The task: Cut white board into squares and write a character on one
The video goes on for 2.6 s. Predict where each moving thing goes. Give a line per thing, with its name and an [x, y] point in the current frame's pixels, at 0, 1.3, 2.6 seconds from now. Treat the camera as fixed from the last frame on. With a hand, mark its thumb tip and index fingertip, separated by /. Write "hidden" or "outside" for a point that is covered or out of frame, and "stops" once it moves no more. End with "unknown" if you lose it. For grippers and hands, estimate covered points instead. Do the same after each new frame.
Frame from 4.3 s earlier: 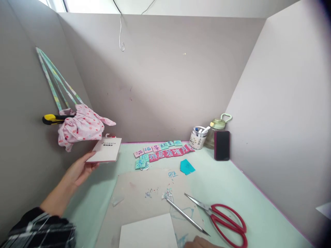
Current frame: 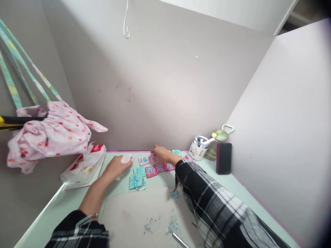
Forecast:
light pink character tile: [154, 158] [131, 155] [129, 156]
right hand: [150, 157]/[150, 153] [132, 151]/[133, 151] [165, 146]/[167, 145]

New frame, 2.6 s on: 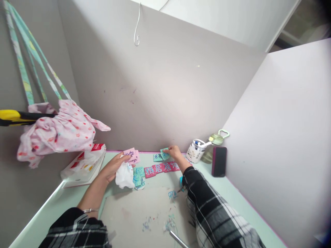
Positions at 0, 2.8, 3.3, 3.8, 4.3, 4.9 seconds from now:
crumpled white tissue: [125, 176] outside [121, 145] [139, 152] [147, 151] [118, 178]
left hand: [135, 157]/[132, 154] [175, 224]/[168, 209] [107, 167]/[106, 163] [113, 179]/[113, 177] [109, 176]/[110, 175] [110, 180]/[112, 176]

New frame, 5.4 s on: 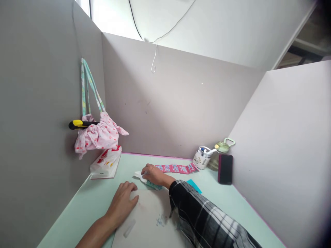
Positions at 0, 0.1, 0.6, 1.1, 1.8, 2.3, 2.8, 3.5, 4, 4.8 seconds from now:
crumpled white tissue: [140, 176] [139, 179] [143, 156] [145, 167] [143, 158] [135, 156] [165, 157] [163, 160] [139, 162] [121, 186]
dark pink character tile: [159, 168] [159, 168] [159, 168] [159, 168] [159, 168] [159, 168] [159, 168] [159, 168] [159, 168] [145, 169]
left hand: [135, 195]/[137, 194] [136, 199]/[138, 197] [134, 202]/[139, 198] [131, 201]/[136, 204] [129, 199]/[133, 203] stops
right hand: [140, 177]/[141, 175] [141, 180]/[142, 177] [140, 157]/[141, 153] [142, 167]/[143, 164] [138, 161]/[139, 158] [138, 163]/[138, 159] [161, 157]/[162, 153] [161, 162]/[161, 159] [135, 163]/[136, 160] [145, 168]/[146, 167]

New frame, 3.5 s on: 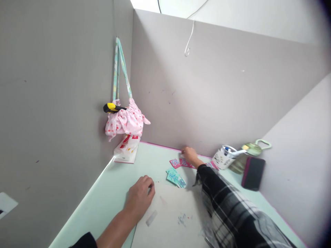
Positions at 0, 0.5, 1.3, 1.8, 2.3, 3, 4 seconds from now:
crumpled white tissue: [182, 154] [158, 152] [142, 172] stops
dark pink character tile: [175, 163] [175, 163] [164, 160] [148, 146] stops
dark pink character tile: [184, 163] [184, 163] [184, 163] [184, 163] [184, 163] [179, 163] [153, 149]
right hand: [178, 156]/[179, 152] [154, 153]/[154, 150] [164, 159]/[164, 158] [148, 145]/[149, 144] [145, 150]/[146, 147] [175, 157]/[176, 156] [150, 148]/[150, 145]

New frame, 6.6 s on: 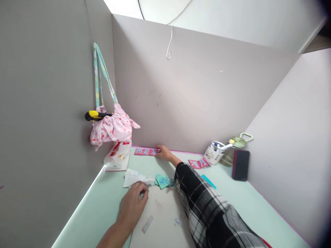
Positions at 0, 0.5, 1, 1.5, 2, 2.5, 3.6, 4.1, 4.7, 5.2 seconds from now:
dark pink character tile: [139, 152] [139, 152] [139, 152] [139, 152] [139, 152] [139, 152] [139, 152] [139, 152] [153, 154] [154, 154]
dark pink character tile: [146, 152] [146, 152] [146, 152] [146, 152] [146, 152] [146, 152] [146, 152] [145, 152] [161, 155] [162, 155]
dark pink character tile: [155, 152] [156, 152] [173, 162] stops
teal character tile: [163, 182] [163, 182] [163, 182] [165, 181] [181, 178] hidden hidden hidden [185, 179] [185, 179]
teal character tile: [158, 180] [158, 180] [158, 180] [158, 180] [158, 180] [158, 180] [158, 180] [158, 180] [158, 180] [162, 173]
right hand: [155, 152]/[155, 149] [156, 153]/[156, 149] [168, 174]/[162, 160] [169, 186]/[162, 170] [182, 176]/[176, 167] [169, 182]/[170, 176] [154, 157]/[154, 154] [142, 155]/[143, 151] [161, 153]/[162, 150] [162, 176]/[160, 169]

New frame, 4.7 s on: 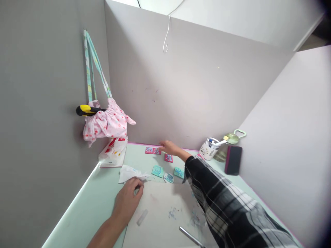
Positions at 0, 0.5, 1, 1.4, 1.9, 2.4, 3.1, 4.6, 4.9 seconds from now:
dark pink character tile: [190, 160] [190, 160] [190, 160] [190, 160] [190, 160] [190, 160] [182, 153] [173, 151] [173, 152]
teal character tile: [158, 171] [158, 169] [166, 161] [166, 162] [152, 173] [168, 178] stops
right hand: [157, 150]/[158, 146] [157, 171]/[156, 165] [165, 157]/[162, 158] [163, 153]/[161, 159] [162, 166]/[162, 163] [169, 173]/[168, 164] [181, 155]/[180, 150] [172, 153]/[172, 148] [185, 150]/[184, 147]

